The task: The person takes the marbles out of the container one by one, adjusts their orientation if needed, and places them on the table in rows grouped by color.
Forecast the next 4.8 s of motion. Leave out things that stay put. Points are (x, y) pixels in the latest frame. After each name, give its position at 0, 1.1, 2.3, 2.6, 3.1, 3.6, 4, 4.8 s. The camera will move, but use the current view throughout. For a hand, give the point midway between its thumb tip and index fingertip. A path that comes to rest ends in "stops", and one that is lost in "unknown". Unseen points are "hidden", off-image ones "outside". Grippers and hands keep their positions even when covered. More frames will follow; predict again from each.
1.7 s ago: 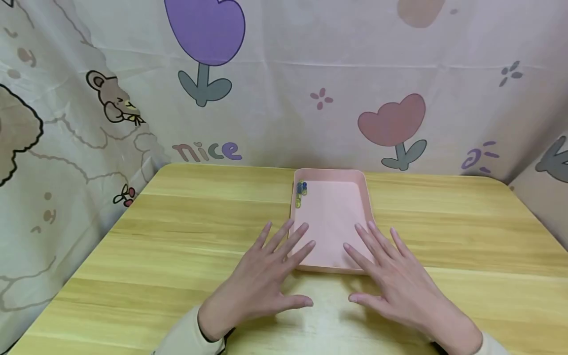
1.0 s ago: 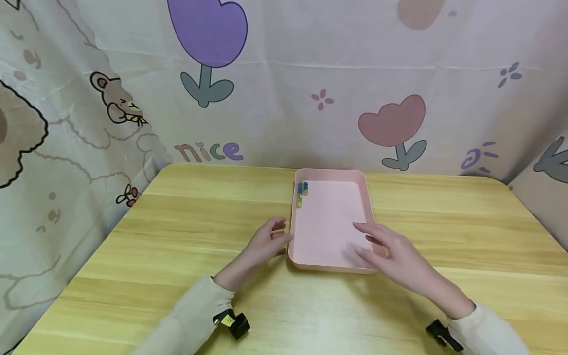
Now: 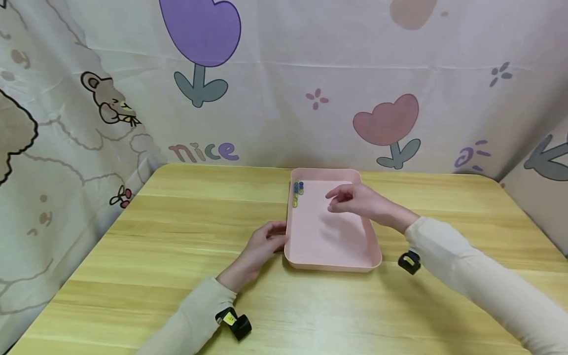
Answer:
yellow glass marble: (295, 204) (295, 204) (295, 204) (294, 204) (298, 192) (303, 184) (305, 191) (313, 203)
right hand: (324, 204) (292, 203) (289, 205) (290, 202) (292, 194) (298, 184) (301, 192) (308, 204)

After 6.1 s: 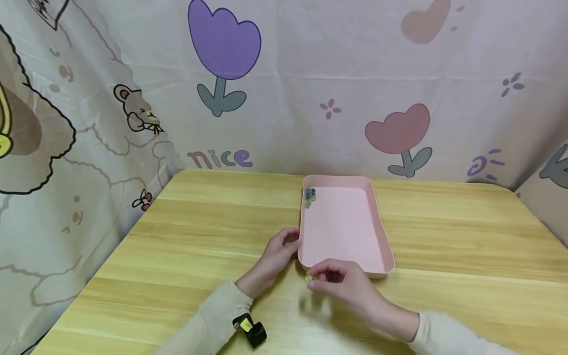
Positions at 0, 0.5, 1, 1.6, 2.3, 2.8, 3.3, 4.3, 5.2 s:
yellow glass marble: (309, 279) (305, 292) (301, 293) stops
right hand: (303, 284) (299, 298) (292, 301) (290, 302) (291, 302) (294, 302) (306, 304) (334, 213) (310, 191)

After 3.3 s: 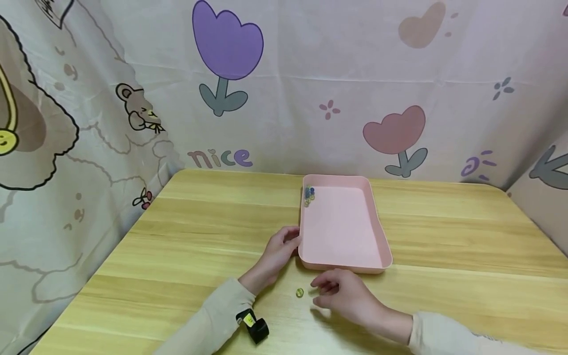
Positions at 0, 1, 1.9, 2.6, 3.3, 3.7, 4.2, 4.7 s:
right hand: (307, 298) (334, 211) (310, 190) (304, 200) (301, 205) (301, 208) (302, 205) (304, 200)

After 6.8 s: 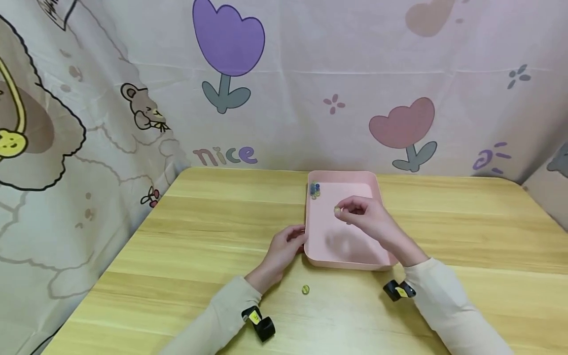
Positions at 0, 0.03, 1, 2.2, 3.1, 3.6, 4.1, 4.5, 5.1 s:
yellow glass marble: (337, 211) (337, 212) (312, 254) (312, 231) (330, 225) (330, 239) (329, 263) (327, 285) (325, 294)
right hand: (332, 214) (332, 216) (328, 243) (308, 234) (325, 228) (325, 245) (324, 271) (322, 295) (319, 302)

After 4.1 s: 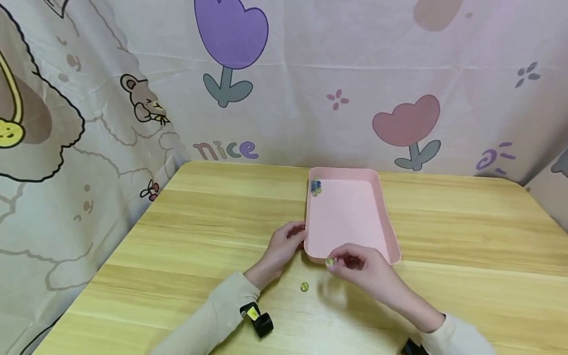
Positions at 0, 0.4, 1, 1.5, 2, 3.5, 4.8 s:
yellow glass marble: (329, 262) (327, 284) (325, 292) (324, 286) stops
right hand: (324, 270) (322, 293) (319, 300) (318, 294) (318, 294) (323, 295) (327, 295)

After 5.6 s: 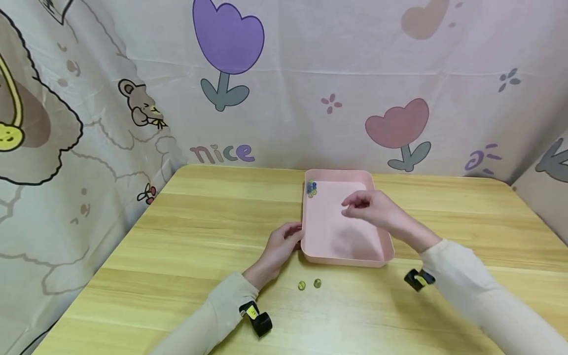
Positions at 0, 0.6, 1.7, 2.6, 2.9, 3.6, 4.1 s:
right hand: (339, 210) (329, 182) (311, 193) (306, 199) (305, 199) (307, 194) (314, 191)

